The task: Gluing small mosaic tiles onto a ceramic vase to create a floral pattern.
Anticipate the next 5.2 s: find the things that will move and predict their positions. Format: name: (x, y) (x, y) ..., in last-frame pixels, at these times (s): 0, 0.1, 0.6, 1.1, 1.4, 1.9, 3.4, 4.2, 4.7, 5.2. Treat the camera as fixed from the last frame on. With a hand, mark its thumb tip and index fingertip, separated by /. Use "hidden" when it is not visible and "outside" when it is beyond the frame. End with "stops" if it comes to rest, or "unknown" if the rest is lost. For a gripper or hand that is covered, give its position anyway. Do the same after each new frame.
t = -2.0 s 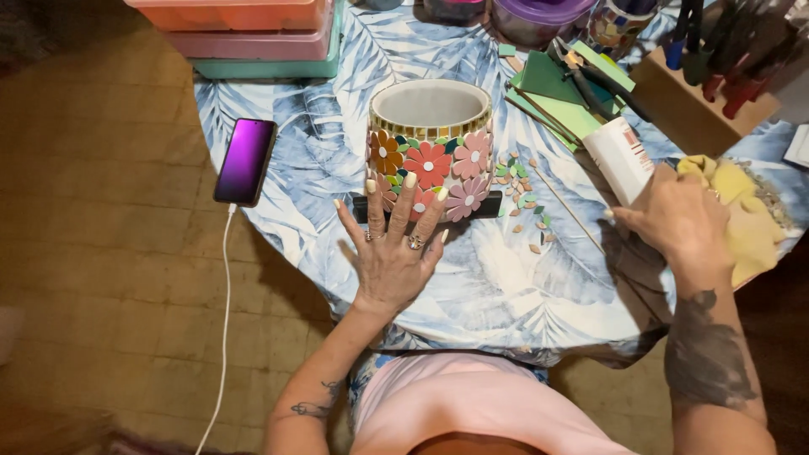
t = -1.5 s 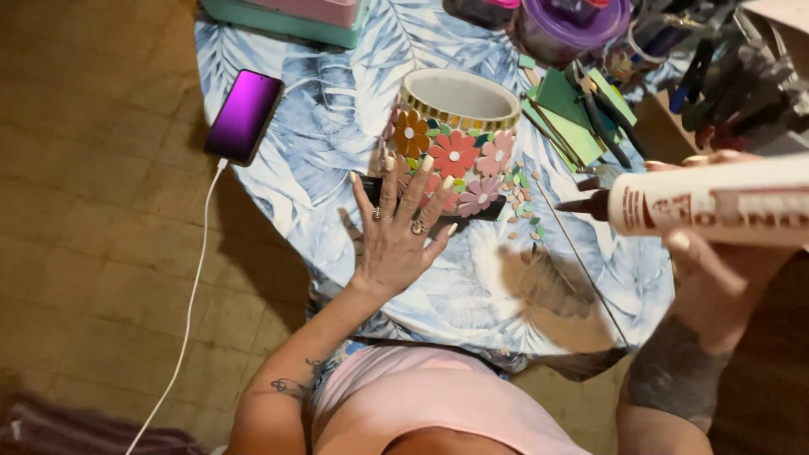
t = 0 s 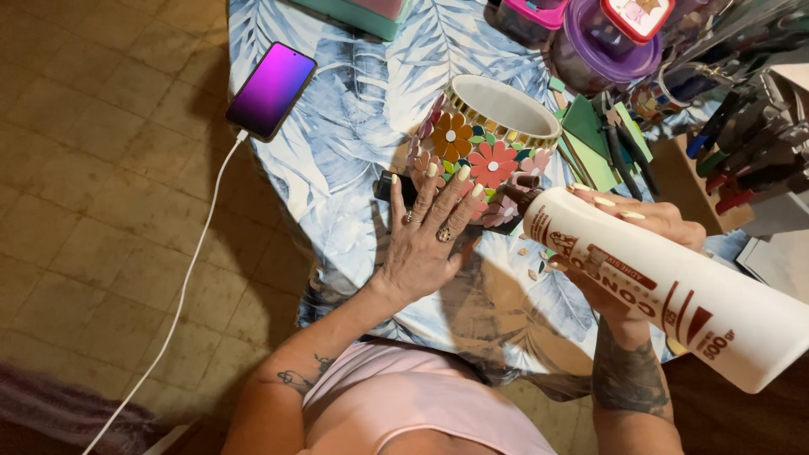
white glue bottle with brown nozzle: (657, 286) (657, 289) (655, 288) (669, 277) (646, 219) (629, 221) (628, 237) stops
right hand: (562, 271)/(618, 215) (555, 272)/(614, 217) (560, 276)/(615, 218) (573, 256)/(636, 212) (631, 215)/(625, 196) (665, 219)/(613, 204) (550, 243)/(557, 237) (529, 199)/(527, 191) (522, 194)/(523, 187) (521, 189)/(525, 186)

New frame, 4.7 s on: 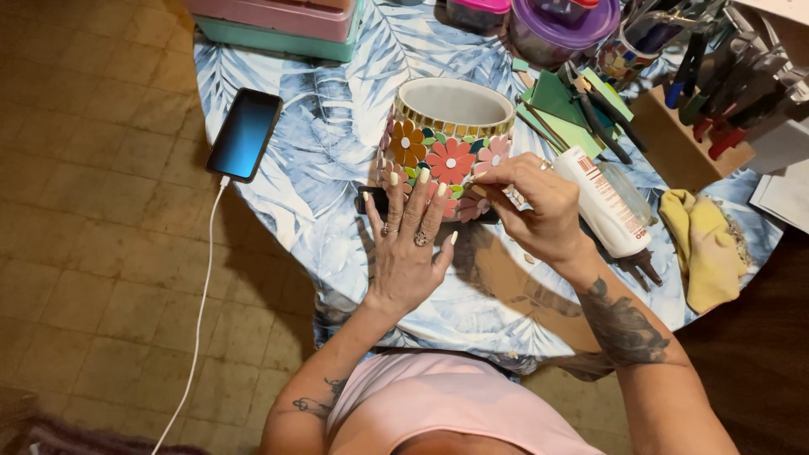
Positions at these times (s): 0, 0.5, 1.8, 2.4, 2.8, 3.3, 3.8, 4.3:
right hand: (480, 184)/(477, 178) (477, 180)/(477, 177) (482, 224)/(483, 187) (480, 199)/(473, 191) (486, 195)/(473, 190) (488, 193)/(473, 190) (481, 205)/(473, 205) (477, 199)/(468, 200)

